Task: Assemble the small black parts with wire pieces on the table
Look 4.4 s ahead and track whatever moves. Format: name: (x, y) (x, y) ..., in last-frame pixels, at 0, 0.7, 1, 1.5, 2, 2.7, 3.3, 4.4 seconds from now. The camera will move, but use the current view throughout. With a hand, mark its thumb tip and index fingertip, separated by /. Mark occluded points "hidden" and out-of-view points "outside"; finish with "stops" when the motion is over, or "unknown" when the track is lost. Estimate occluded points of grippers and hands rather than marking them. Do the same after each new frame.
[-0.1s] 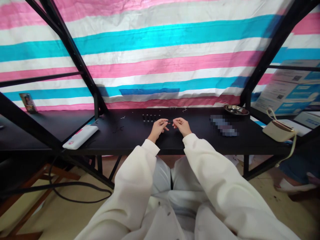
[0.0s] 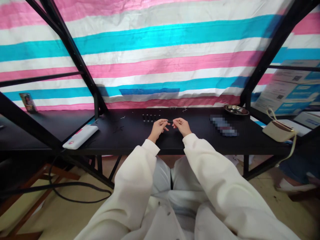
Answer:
small black part with metal ends: (170, 121) (170, 122) (169, 122) (172, 119) (171, 123) (171, 124) (171, 123) (184, 110)
left hand: (168, 122)/(168, 121) (166, 120)/(166, 125) (165, 120)/(166, 127) (160, 118)/(162, 123) (170, 123)/(168, 123) (170, 122)/(169, 124) (170, 123)/(171, 123) (171, 129)/(172, 131)
right hand: (173, 121)/(174, 121) (172, 121)/(173, 122) (172, 121)/(173, 122) (176, 119)/(177, 119) (173, 121)/(175, 123) (168, 128)/(170, 128) (169, 127)/(171, 128) (184, 113)/(186, 113)

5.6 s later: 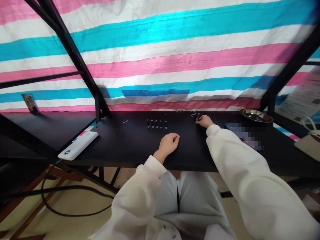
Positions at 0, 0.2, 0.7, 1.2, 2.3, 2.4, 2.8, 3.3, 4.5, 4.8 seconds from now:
small black part with metal ends: (166, 124) (166, 124) (166, 124) (172, 134) (178, 133) stops
left hand: (178, 137)/(180, 138) (170, 133)/(168, 125) (169, 129)/(164, 118) (172, 129)/(173, 127) (175, 129)/(176, 133) (174, 129)/(176, 134) (172, 128)/(174, 137) (172, 127)/(174, 137) (178, 130)/(178, 132) (178, 132)/(178, 134)
right hand: (196, 123)/(198, 122) (198, 125)/(200, 124) (188, 132)/(188, 135) (183, 132)/(184, 130) (183, 131)/(183, 132) (182, 131)/(182, 132) (182, 132)/(182, 133) (182, 130)/(182, 132) (177, 137)/(180, 138) (177, 137)/(180, 138)

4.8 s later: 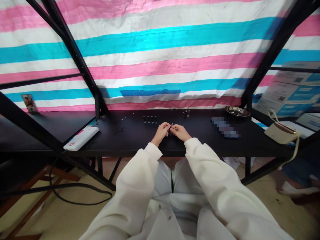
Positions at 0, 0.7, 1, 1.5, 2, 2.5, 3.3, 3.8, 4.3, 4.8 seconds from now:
small black part with metal ends: (171, 126) (178, 122) (185, 115) (185, 115) (188, 116) stops
small black part with metal ends: (156, 120) (156, 120) (156, 120) (156, 120) (156, 120) (156, 120) (155, 120) (164, 127) (172, 126) (169, 128)
left hand: (171, 125)/(170, 127) (169, 128)/(170, 125) (171, 131)/(173, 129) (171, 131)/(174, 129) (171, 131)/(173, 129) (169, 130)/(171, 128) (159, 122)/(154, 115) (163, 123)/(163, 122) (172, 126)/(170, 126) (166, 121)/(165, 125)
right hand: (169, 129)/(172, 130) (176, 123)/(180, 124) (185, 117)/(186, 118) (185, 117)/(186, 117) (187, 119)/(188, 119) (187, 120)/(190, 119) (182, 124)/(182, 126) (176, 123)/(177, 122) (175, 125)/(176, 126) (172, 131)/(173, 130)

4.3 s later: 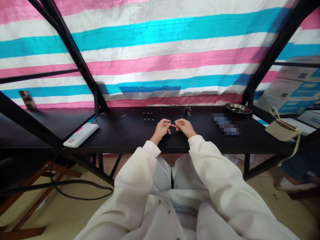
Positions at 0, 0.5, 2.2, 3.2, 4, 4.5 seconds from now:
small black part with metal ends: (171, 123) (169, 125) (179, 122) (186, 114) (189, 116) (189, 114)
left hand: (172, 123)/(170, 123) (166, 118)/(165, 122) (166, 121)/(166, 125) (169, 125)/(168, 128) (167, 124)/(167, 127) (155, 117)/(150, 113)
right hand: (175, 122)/(176, 123) (171, 128)/(173, 127) (175, 124)/(178, 125) (185, 117)/(186, 116) (188, 119)/(191, 119) (181, 122)/(180, 123)

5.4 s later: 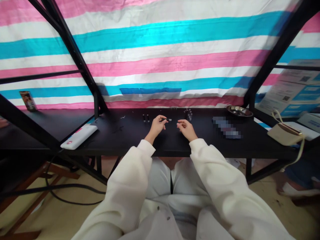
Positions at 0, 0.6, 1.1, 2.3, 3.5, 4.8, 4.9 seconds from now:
small black part with metal ends: (164, 119) (172, 123) (172, 124) (174, 123) (171, 127) (187, 118) (187, 118)
left hand: (167, 121)/(165, 120) (171, 125)/(169, 124) (171, 125)/(169, 124) (168, 123)/(165, 123) (171, 129)/(170, 128) (168, 127)/(170, 127) (168, 127)/(170, 127)
right hand: (177, 124)/(178, 123) (177, 124)/(177, 124) (176, 124)/(177, 124) (178, 124)/(178, 123) (174, 129)/(173, 128) (186, 120)/(188, 120) (186, 120)/(187, 120)

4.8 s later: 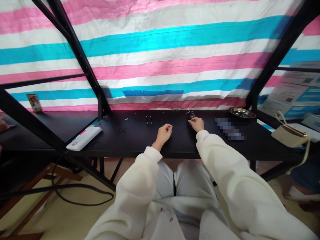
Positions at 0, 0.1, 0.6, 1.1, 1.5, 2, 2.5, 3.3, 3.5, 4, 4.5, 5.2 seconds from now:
small black part with metal ends: (151, 120) (151, 120) (151, 120) (151, 120) (151, 120) (151, 120) (151, 119) (158, 120) (171, 122) (176, 125) (177, 123) (176, 126)
left hand: (171, 128)/(173, 128) (171, 129)/(173, 129) (171, 129)/(173, 129) (171, 129)/(173, 129) (171, 129)/(173, 129) (170, 129)/(172, 128) (154, 123)/(149, 114) (159, 119)/(159, 119) (171, 123)/(170, 121) (174, 125)/(173, 126) (174, 124)/(172, 126) (176, 126)/(174, 128)
right hand: (189, 121)/(190, 121) (188, 121)/(190, 121) (188, 121)/(189, 121) (191, 122)/(193, 122) (191, 123)/(194, 122) (189, 122)/(191, 124) (180, 125)/(179, 126) (179, 124)/(178, 125) (180, 122)/(179, 123) (180, 124)/(180, 125) (182, 121)/(182, 122) (174, 130)/(176, 130)

